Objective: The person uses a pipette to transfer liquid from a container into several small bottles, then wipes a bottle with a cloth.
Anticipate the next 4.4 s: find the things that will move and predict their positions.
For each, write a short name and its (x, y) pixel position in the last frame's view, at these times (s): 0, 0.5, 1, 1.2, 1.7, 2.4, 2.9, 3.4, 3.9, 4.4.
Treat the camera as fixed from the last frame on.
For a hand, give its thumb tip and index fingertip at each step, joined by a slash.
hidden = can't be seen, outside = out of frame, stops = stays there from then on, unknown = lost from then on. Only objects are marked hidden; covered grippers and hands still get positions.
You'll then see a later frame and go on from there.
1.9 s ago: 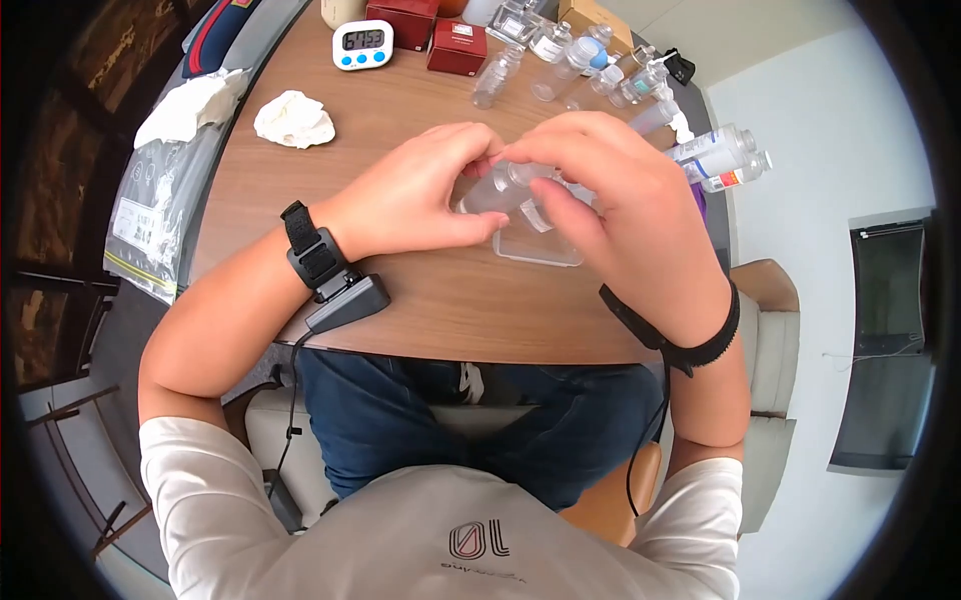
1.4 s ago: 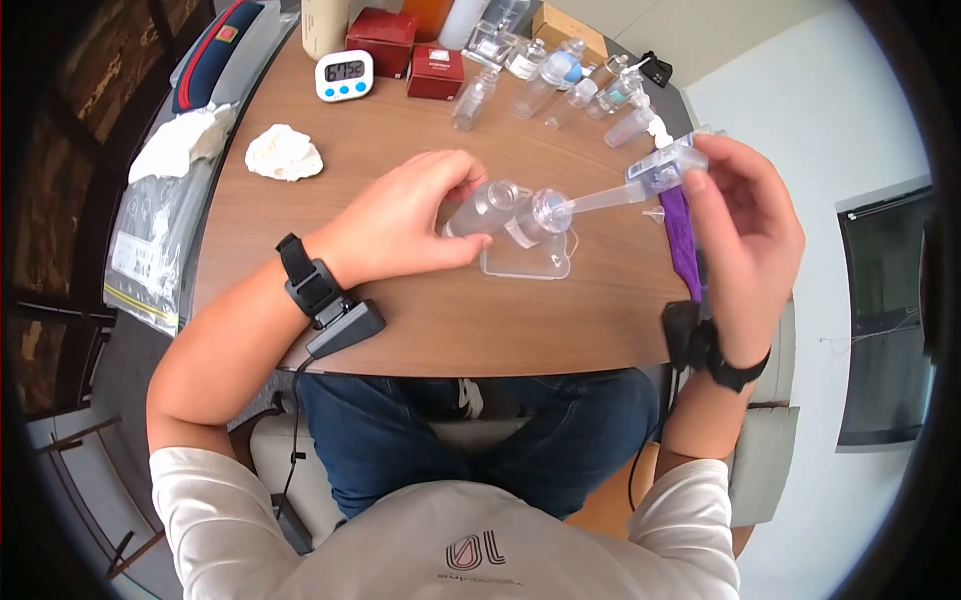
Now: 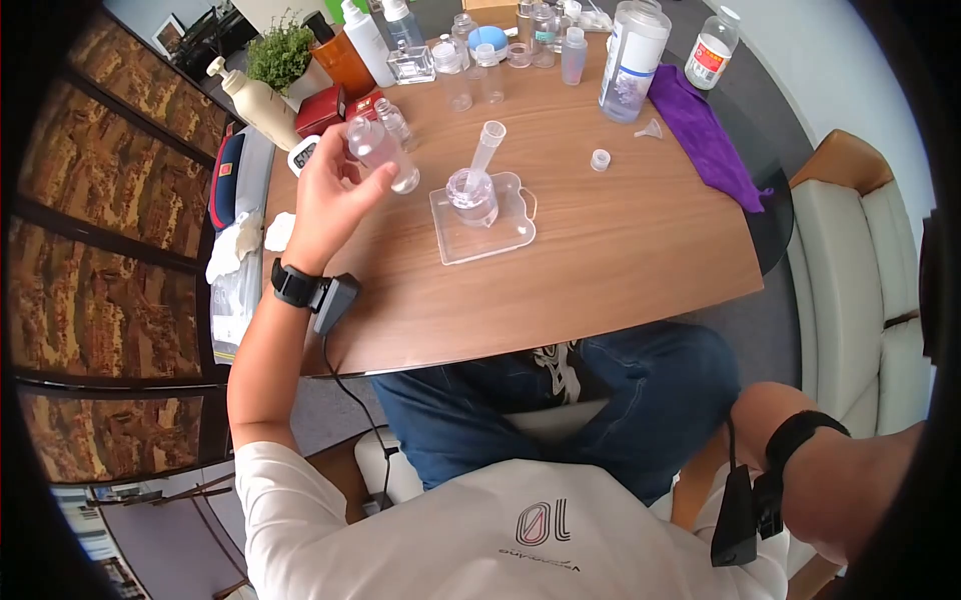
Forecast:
larger clear plastic bottle: (383, 156) (477, 91) (497, 88) (488, 90) (483, 96) stops
slim clear labeled bottle: (395, 123) (395, 123) (395, 123) (395, 123) (395, 123) (359, 153) (371, 239) (384, 260) (390, 259) (392, 260)
translucent plastic pipette: (483, 156) (483, 156) (483, 156) (483, 156) (483, 156) (483, 156) (458, 223) (438, 231) (434, 232) (507, 218)
left hand: (395, 168)/(376, 131) (495, 108)/(459, 78) (504, 110)/(470, 71) (498, 114)/(473, 75) (340, 145)/(322, 120) (367, 177)/(347, 154) (368, 269)/(353, 231) (380, 288)/(369, 252) (383, 287)/(373, 250) (387, 289)/(380, 250)

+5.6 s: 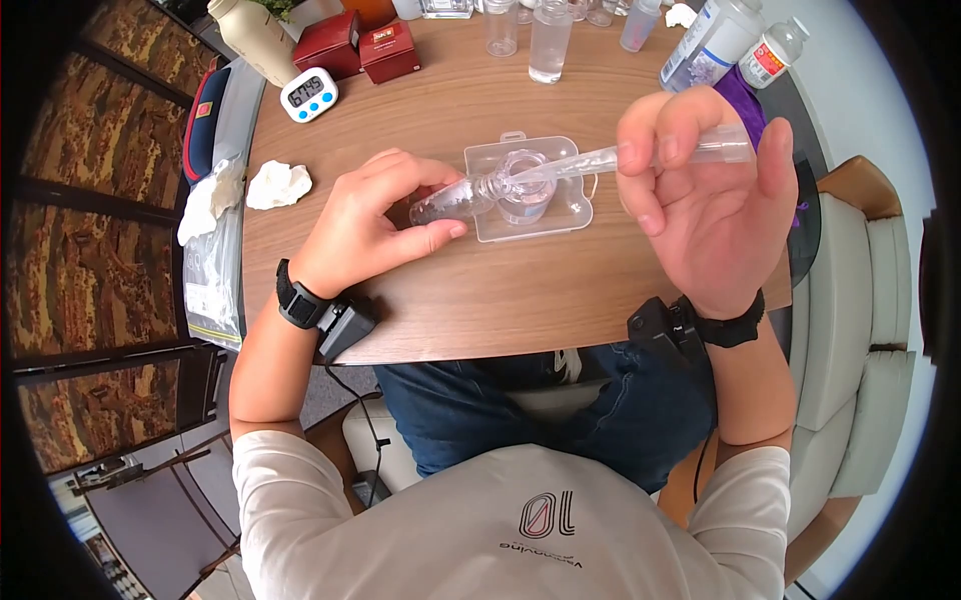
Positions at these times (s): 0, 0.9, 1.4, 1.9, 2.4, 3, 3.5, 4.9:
slim clear labeled bottle: (455, 199) (457, 188) (456, 190) (452, 191) (450, 190) (449, 193) (445, 194) (436, 165)
translucent plastic pipette: (623, 157) (549, 152) (546, 152) (575, 149) (632, 145) (598, 144) (591, 144) (552, 156)
left hand: (457, 231)/(451, 183) (450, 222)/(444, 178) (452, 224)/(445, 180) (450, 224)/(441, 179) (451, 225)/(442, 179) (452, 234)/(442, 184) (454, 233)/(440, 184) (441, 201)/(423, 160)
right hand: (789, 118)/(681, 161) (581, 106)/(524, 142) (585, 112)/(521, 141) (643, 102)/(579, 145) (780, 123)/(716, 151) (745, 114)/(674, 146) (754, 109)/(670, 143) (603, 106)/(532, 146)

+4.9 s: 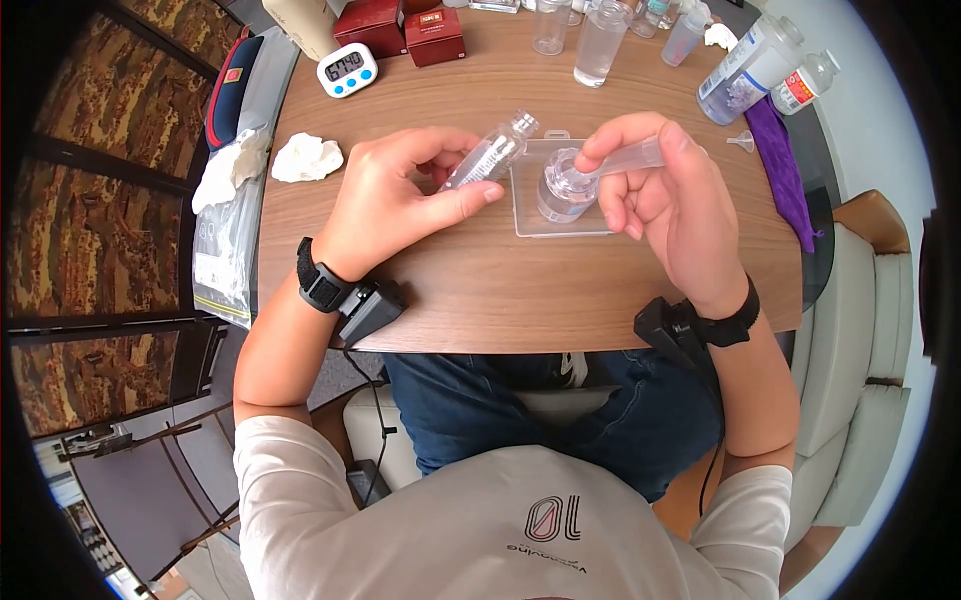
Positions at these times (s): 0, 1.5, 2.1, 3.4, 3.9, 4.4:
slim clear labeled bottle: (490, 156) (487, 165) (498, 182) stops
translucent plastic pipette: (616, 162) (661, 162) (687, 165) (617, 160) stops
left hand: (491, 193)/(474, 150) (482, 194)/(476, 153) (491, 211)/(494, 168) stops
right hand: (671, 120)/(595, 149) (777, 129)/(704, 157) (824, 156)/(759, 181) (679, 120)/(609, 153) (679, 118)/(594, 155) (659, 134)/(597, 161)

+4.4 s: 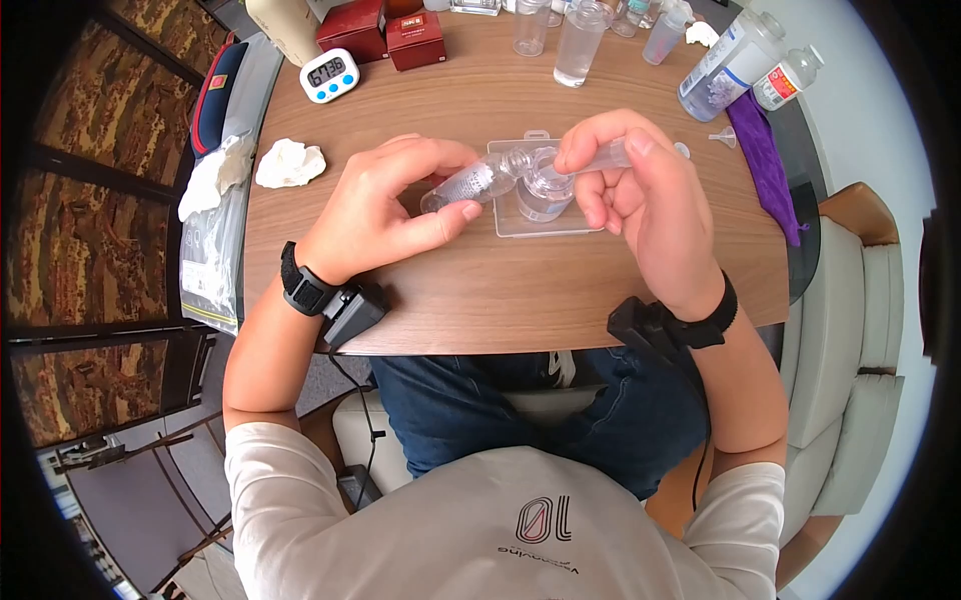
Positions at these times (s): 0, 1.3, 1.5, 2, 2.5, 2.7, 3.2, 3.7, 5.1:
translucent plastic pipette: (589, 160) (663, 168) (659, 170) (658, 171) (610, 157) (594, 159) (593, 160) (591, 162) (652, 173)
right hand: (634, 130)/(573, 158) (829, 182)/(735, 197) (847, 197)/(727, 202) (849, 197)/(726, 201) (680, 114)/(598, 147) (657, 116)/(577, 150) (652, 114)/(574, 156) (640, 124)/(576, 159) (822, 181)/(714, 195)

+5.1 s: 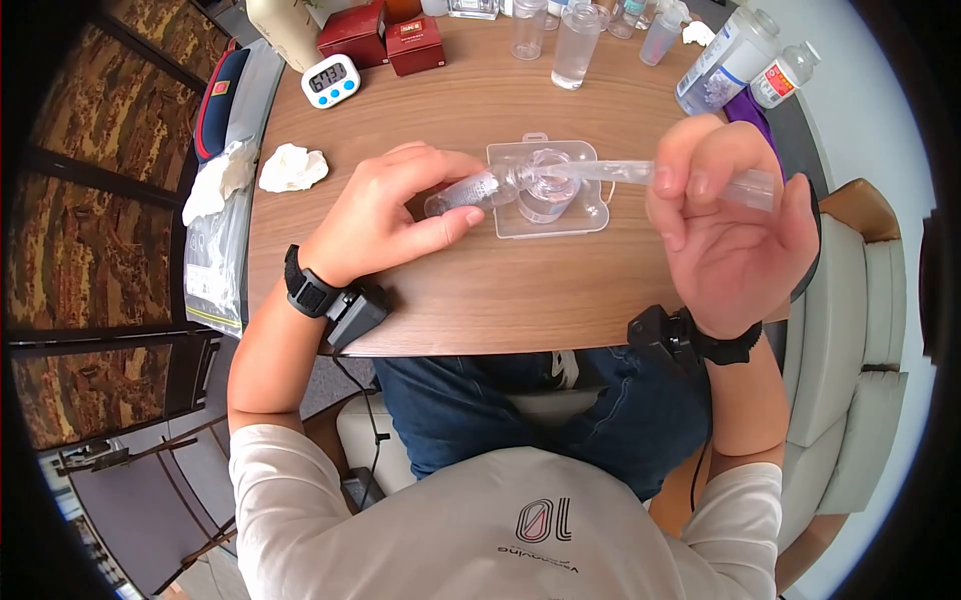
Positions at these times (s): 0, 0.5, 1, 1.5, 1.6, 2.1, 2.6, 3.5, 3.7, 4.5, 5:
slim clear labeled bottle: (476, 189) (475, 190) (462, 154) (393, 121) (395, 122) (465, 166) (470, 183) (476, 180) (477, 182) (472, 184) (471, 168)
translucent plastic pipette: (646, 172) (644, 174) (676, 162) (586, 164) (584, 163) (587, 157) (587, 159) (676, 156) (647, 162) (641, 168) (587, 168)
left hand: (471, 219)/(473, 177) (470, 220)/(472, 177) (442, 182)/(452, 148) (377, 133)/(409, 94) (379, 134)/(407, 94) (460, 195)/(456, 152) (471, 210)/(468, 170) (469, 204)/(469, 169) (469, 202)/(469, 168) (465, 204)/(468, 167) (454, 187)/(459, 156)
right hand: (815, 175)/(708, 193) (833, 189)/(703, 190) (842, 174)/(748, 183) (637, 118)/(581, 165) (632, 118)/(577, 166) (631, 110)/(581, 162) (640, 116)/(582, 160) (808, 153)/(754, 183) (774, 144)/(714, 181) (818, 184)/(698, 186) (682, 128)/(620, 164)

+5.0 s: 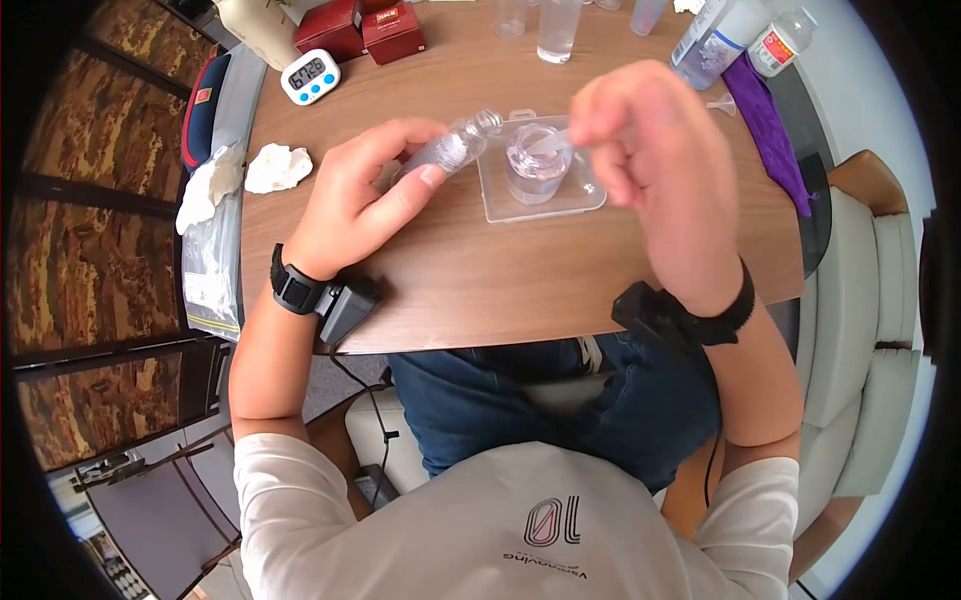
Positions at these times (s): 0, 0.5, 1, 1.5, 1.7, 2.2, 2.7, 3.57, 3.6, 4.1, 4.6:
slim clear labeled bottle: (452, 150) (446, 145) (444, 146) (455, 154) (470, 166) (478, 167) (480, 164) (477, 150) (477, 151) (476, 157) (476, 159)
translucent plastic pipette: (571, 136) (559, 139) (574, 129) (592, 130) (674, 119) (649, 120) (649, 122) (603, 134) (590, 134) (563, 139) (572, 136)
left hand: (434, 172)/(438, 139) (422, 156)/(440, 139) (424, 155)/(441, 139) (422, 172)/(438, 145) (438, 189)/(449, 159) (448, 190)/(458, 158) (454, 189)/(462, 154) (448, 180)/(456, 145) (449, 180)/(457, 145) (452, 185)/(461, 152) (454, 185)/(464, 153)
right hand: (677, 83)/(609, 130) (590, 87)/(557, 140) (605, 81)/(560, 136) (699, 62)/(645, 110) (817, 92)/(778, 138) (810, 97)/(769, 149) (874, 143)/(763, 148) (760, 68)/(660, 116) (719, 56)/(628, 120) (665, 77)/(573, 149) (666, 74)/(586, 146)

